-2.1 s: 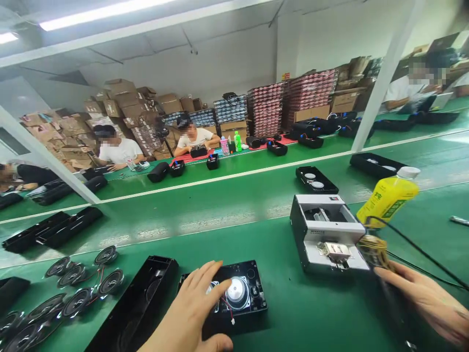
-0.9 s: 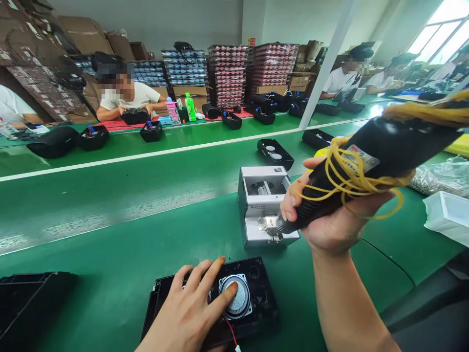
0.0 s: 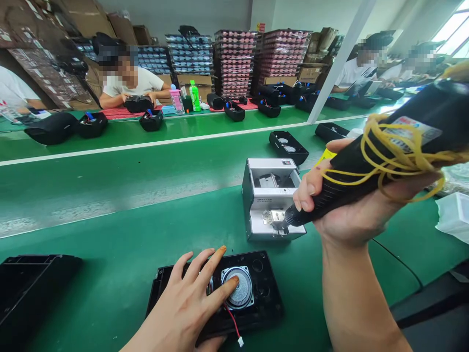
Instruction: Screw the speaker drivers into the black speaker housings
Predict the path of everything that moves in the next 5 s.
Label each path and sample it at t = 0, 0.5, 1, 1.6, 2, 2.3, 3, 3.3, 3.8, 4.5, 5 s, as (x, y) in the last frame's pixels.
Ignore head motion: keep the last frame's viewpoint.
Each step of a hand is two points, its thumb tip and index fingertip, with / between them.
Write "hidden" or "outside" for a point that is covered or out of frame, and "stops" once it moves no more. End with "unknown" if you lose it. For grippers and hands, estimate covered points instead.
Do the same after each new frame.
black electric screwdriver with yellow rubber bands: (381, 156) (375, 179) (334, 191) (297, 202) (292, 202) (292, 204) (277, 219) (416, 206) (407, 202) (375, 181) (363, 209)
black speaker housing with two drivers: (216, 296) (217, 298) (221, 294) (216, 296) (216, 293) (215, 293) (217, 295) (214, 298) (218, 298) (227, 297) (231, 296)
left hand: (224, 326)/(236, 282) (219, 327)/(235, 282) (215, 327)/(237, 285) (210, 319)/(236, 285) (209, 316)/(235, 284) (208, 314)/(235, 284) (207, 319)/(238, 285) (196, 314)/(232, 282) (199, 320)/(230, 288) (220, 332)/(237, 291) (216, 338)/(237, 294)
right hand: outside/(327, 150) (453, 180)/(334, 152) unknown

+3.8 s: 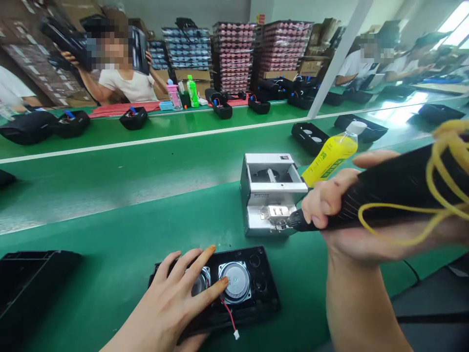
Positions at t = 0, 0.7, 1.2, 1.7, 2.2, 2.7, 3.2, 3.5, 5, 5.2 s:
black electric screwdriver with yellow rubber bands: (403, 191) (372, 170) (359, 200) (289, 212) (214, 224) (212, 226) (219, 222) (225, 220) (372, 174) (374, 164)
black speaker housing with two drivers: (215, 291) (225, 290) (228, 290) (232, 288) (231, 286) (231, 287) (230, 286) (229, 288) (222, 292) (222, 291)
left hand: (197, 312)/(227, 282) (218, 324)/(234, 285) (213, 330)/(234, 287) (212, 327)/(233, 285) (215, 330)/(234, 284) (215, 329)/(234, 283) (214, 328)/(234, 284) (212, 327)/(232, 284) outside/(202, 281) (195, 339)/(201, 284)

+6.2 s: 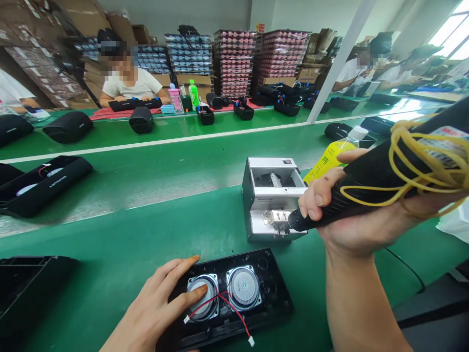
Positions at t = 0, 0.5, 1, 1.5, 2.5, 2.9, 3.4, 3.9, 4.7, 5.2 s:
black electric screwdriver with yellow rubber bands: (392, 174) (391, 186) (309, 211) (248, 209) (231, 224) (234, 219) (225, 243) (417, 167) (370, 179) (288, 218)
black speaker housing with two drivers: (225, 299) (231, 301) (248, 302) (242, 304) (241, 304) (241, 305) (240, 308) (238, 305) (242, 306) (248, 305)
left hand: (196, 339)/(204, 291) (204, 341)/(208, 296) (205, 348)/(225, 298) (209, 341)/(227, 297) (208, 337)/(226, 296) (208, 338)/(228, 298) (204, 336)/(230, 297) (197, 340)/(212, 303) (189, 343)/(209, 311) outside/(217, 311)

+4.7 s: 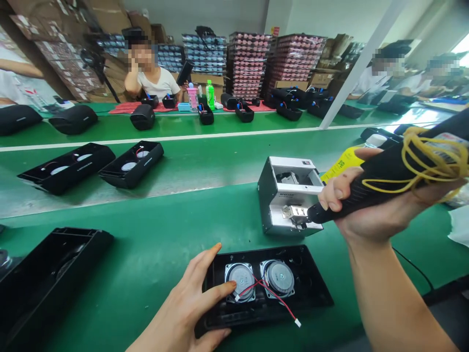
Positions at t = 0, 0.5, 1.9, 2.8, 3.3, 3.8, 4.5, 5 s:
black electric screwdriver with yellow rubber bands: (399, 174) (341, 194) (231, 214) (239, 233) (302, 219) (358, 206) (375, 198) (378, 191)
black speaker housing with two drivers: (262, 287) (272, 284) (268, 282) (269, 286) (276, 288) (273, 282) (268, 280) (269, 280)
left hand: (214, 315)/(234, 288) (226, 325)/(241, 288) (232, 326)/(243, 287) outside/(240, 292) (236, 286)/(234, 272) (245, 265)/(240, 264) (237, 274)/(239, 265) (232, 275)/(232, 267)
right hand: outside/(358, 153) (439, 166)/(336, 144) (259, 222)/(205, 215) (247, 216)/(225, 204) unknown

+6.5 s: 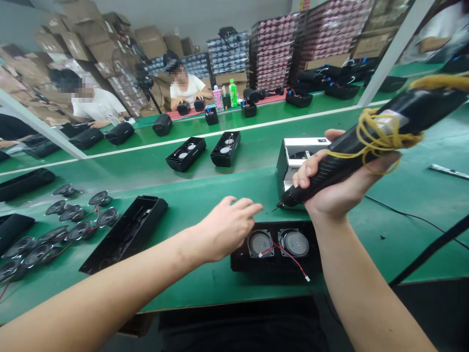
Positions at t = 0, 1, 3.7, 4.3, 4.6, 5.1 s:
black electric screwdriver with yellow rubber bands: (359, 149) (253, 179) (286, 220) (262, 186) (252, 171) (241, 172)
black speaker housing with two drivers: (278, 249) (276, 237) (276, 241) (283, 241) stops
left hand: (242, 233)/(243, 235) (228, 234)/(233, 232) (258, 269)/(251, 261) (267, 259)/(247, 215) (264, 254)/(248, 225) (263, 252)/(246, 226)
right hand: (428, 140)/(327, 136) (267, 179)/(237, 176) (308, 190)/(305, 228) unknown

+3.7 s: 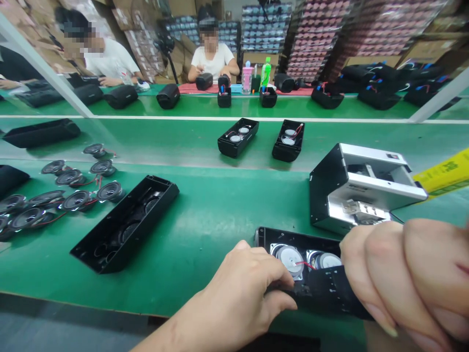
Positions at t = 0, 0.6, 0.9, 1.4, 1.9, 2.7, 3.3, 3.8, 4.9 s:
black electric screwdriver with yellow rubber bands: (410, 288) (370, 219) (354, 190) (331, 187) (330, 186) (325, 202) hidden outside outside
black speaker housing with two drivers: (315, 271) (316, 267) (313, 266) (312, 267) (314, 269) (317, 267) (306, 268) (301, 269) (271, 253)
left hand: (295, 307)/(289, 296) (297, 287)/(274, 225) (291, 278)/(274, 237) (291, 275)/(273, 240) (290, 274)/(272, 242) (285, 270)/(273, 238) (271, 257)/(271, 217) (310, 314)/(324, 265) (270, 274)/(292, 251)

